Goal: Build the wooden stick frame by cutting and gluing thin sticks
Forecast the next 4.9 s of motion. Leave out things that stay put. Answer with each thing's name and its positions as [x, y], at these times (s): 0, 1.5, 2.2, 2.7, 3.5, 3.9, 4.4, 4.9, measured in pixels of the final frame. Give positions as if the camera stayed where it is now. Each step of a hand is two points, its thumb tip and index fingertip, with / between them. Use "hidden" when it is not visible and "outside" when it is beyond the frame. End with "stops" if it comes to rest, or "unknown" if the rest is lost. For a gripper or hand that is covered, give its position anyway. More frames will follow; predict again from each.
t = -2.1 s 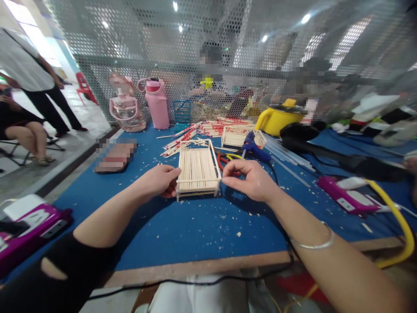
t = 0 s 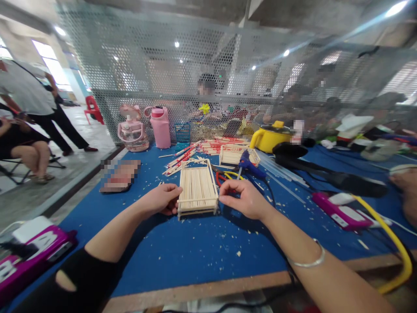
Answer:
left hand: [190, 187]/[181, 198] [182, 198]/[181, 200] [182, 196]/[179, 201] [179, 197]/[177, 203] [182, 197]/[179, 188] stops
right hand: [219, 198]/[222, 200] [217, 200]/[222, 199] [218, 201]/[221, 200] [218, 201]/[222, 198] [216, 201]/[211, 201] [222, 195]/[212, 189] [199, 209]/[190, 201] [198, 206]/[191, 200]

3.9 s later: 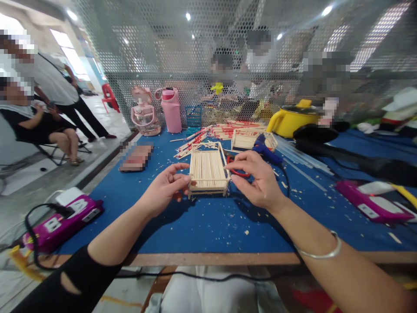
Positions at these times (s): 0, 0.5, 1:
right hand: [233, 176]/[223, 169] [209, 188]/[201, 181] [208, 185]/[201, 180]

